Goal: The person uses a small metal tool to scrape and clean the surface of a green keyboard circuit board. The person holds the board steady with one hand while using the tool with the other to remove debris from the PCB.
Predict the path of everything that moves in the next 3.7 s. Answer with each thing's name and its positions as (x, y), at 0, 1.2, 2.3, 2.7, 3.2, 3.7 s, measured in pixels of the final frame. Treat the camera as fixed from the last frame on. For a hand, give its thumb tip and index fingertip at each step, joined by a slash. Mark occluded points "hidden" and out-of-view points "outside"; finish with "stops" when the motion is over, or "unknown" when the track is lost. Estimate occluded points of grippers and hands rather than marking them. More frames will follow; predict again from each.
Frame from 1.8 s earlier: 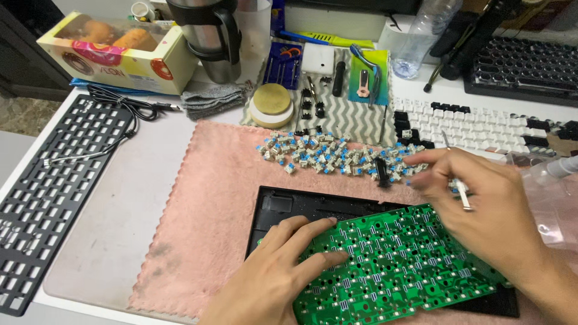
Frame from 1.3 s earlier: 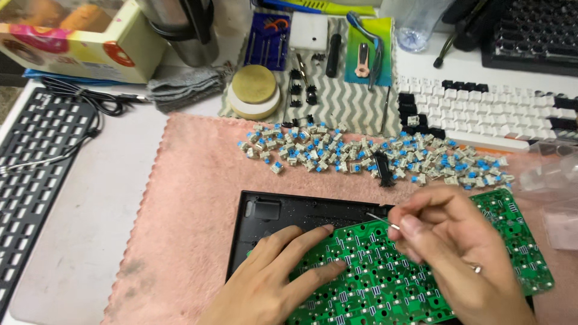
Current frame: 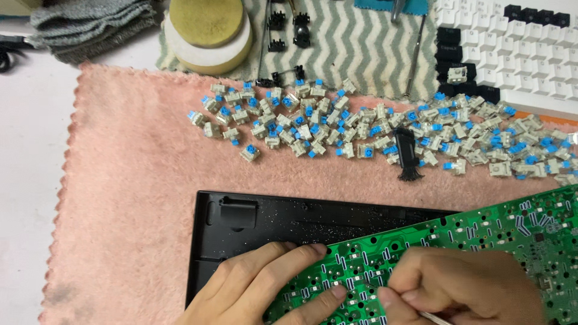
green keyboard circuit board: (443, 271) (437, 271) (431, 272) (433, 273) (432, 273) (428, 283)
small metal precision screwdriver: (424, 314) (421, 308) (413, 310) (414, 310) (413, 310) hidden
left hand: (315, 281)/(350, 284) (304, 297)/(341, 289) (310, 299)/(340, 288) (311, 303)/(341, 289) (324, 306)/(334, 296) (326, 318)/(320, 290)
right hand: (374, 281)/(443, 310) (372, 283)/(447, 308) (368, 286)/(435, 311) (365, 290)/(439, 310) (365, 290)/(438, 307) (382, 293)/(451, 314)

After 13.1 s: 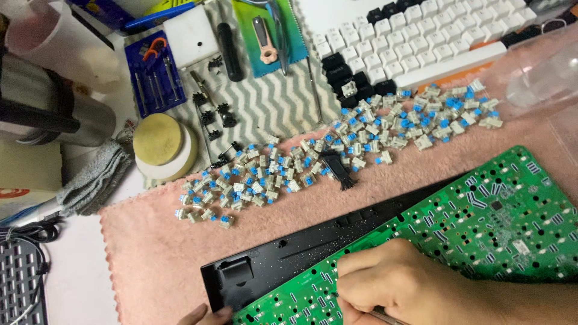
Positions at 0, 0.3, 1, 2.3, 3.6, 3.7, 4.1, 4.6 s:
green keyboard circuit board: hidden hidden (411, 257) outside (359, 313) (352, 319) (352, 315) (352, 313)
small metal precision screwdriver: (383, 316) (388, 314) (382, 317) (378, 314) (377, 320) outside (375, 316) (369, 316)
right hand: (342, 309)/(388, 317) (343, 311)/(392, 323) (349, 308)/(398, 309) (338, 306)/(384, 316) (340, 308)/(380, 313) (328, 316)/outside (335, 303)/(384, 314) (330, 299)/(377, 305)

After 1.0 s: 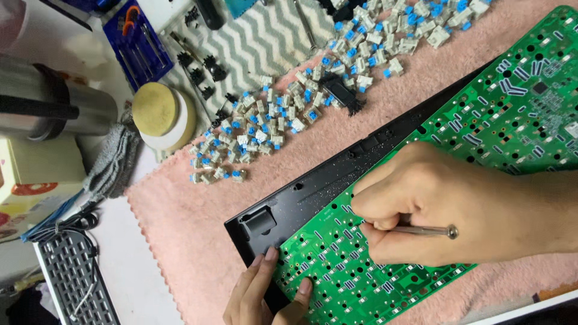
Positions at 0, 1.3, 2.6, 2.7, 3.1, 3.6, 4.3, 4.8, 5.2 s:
green keyboard circuit board: (438, 176) (361, 241) (377, 228) (369, 234) (368, 231) (369, 230) (366, 229) (375, 225) (376, 225)
small metal precision screwdriver: (405, 229) (399, 228) (400, 234) (391, 240) (397, 230) (390, 231) (391, 230) (400, 230) (396, 234)
left hand: (306, 276)/(279, 261) outside/(302, 269) (322, 291)/(312, 269) (346, 310)/(313, 273) (350, 309)/(326, 241) (348, 294)/(328, 236) (345, 296)/(328, 235) (355, 298)/(331, 236) (353, 302)/(333, 236)
right hand: (370, 229)/(419, 216) (359, 231)/(405, 227) (361, 233)/(401, 226) (348, 241)/(398, 238) (355, 229)/(404, 225) (350, 226)/(396, 217) (349, 225)/(394, 227) (354, 227)/(406, 236) (351, 227)/(400, 235)

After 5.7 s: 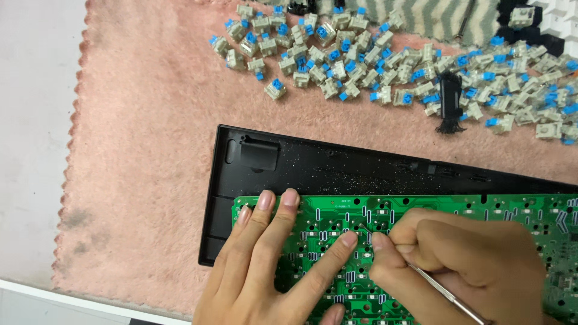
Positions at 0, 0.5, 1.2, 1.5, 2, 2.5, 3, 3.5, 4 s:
green keyboard circuit board: (419, 260) (424, 261) (425, 260) (425, 259) (436, 272) (451, 273) (483, 253) (461, 196) (461, 176)
small metal precision screwdriver: (426, 277) (429, 279) (427, 277) (436, 278) (458, 280) (479, 299) (490, 318) (446, 294) (396, 303)
left hand: (347, 307)/(351, 231) (349, 309)/(352, 232) (350, 305)/(352, 233) (350, 299)/(354, 232) (357, 317)/(357, 239) (319, 279)/(354, 249) (332, 273)/(352, 259) (350, 244)/(345, 251) (353, 253)/(355, 251)
right hand: (368, 241)/(439, 278) (371, 240)/(440, 276) (372, 245)/(451, 267) (377, 241)/(456, 267) (388, 239)/(465, 286) (408, 254)/(482, 304) (410, 269)/(459, 306) (380, 260)/(428, 287) (355, 245)/(410, 316)

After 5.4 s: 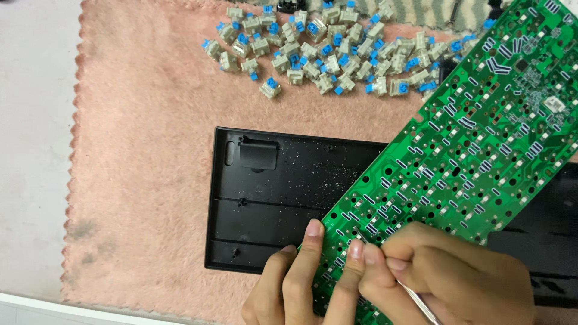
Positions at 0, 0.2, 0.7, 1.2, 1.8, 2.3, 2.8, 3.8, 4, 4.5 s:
green keyboard circuit board: (447, 162) (447, 164) (448, 164) (441, 164) (423, 246) (406, 250) (398, 246) (387, 242) stops
small metal precision screwdriver: (405, 289) (404, 290) (407, 289) (439, 280) (429, 279) (406, 274) stops
left hand: (360, 249)/(361, 243) (363, 247)/(360, 243) (360, 247)/(361, 243) (354, 251)/(359, 243) (324, 268)/(343, 236) (321, 259)/(338, 234) (343, 278)/(355, 225) (333, 273)/(352, 223) (334, 270)/(354, 222) (345, 288)/(354, 220)
right hand: (364, 234)/(420, 304) (366, 233)/(426, 305) (370, 237)/(416, 303) (405, 260)/(429, 280) (380, 247)/(441, 286) (373, 233)/(405, 277) (370, 240)/(393, 284) (370, 245)/(393, 276) (368, 248)/(391, 275) (370, 252)/(395, 274)

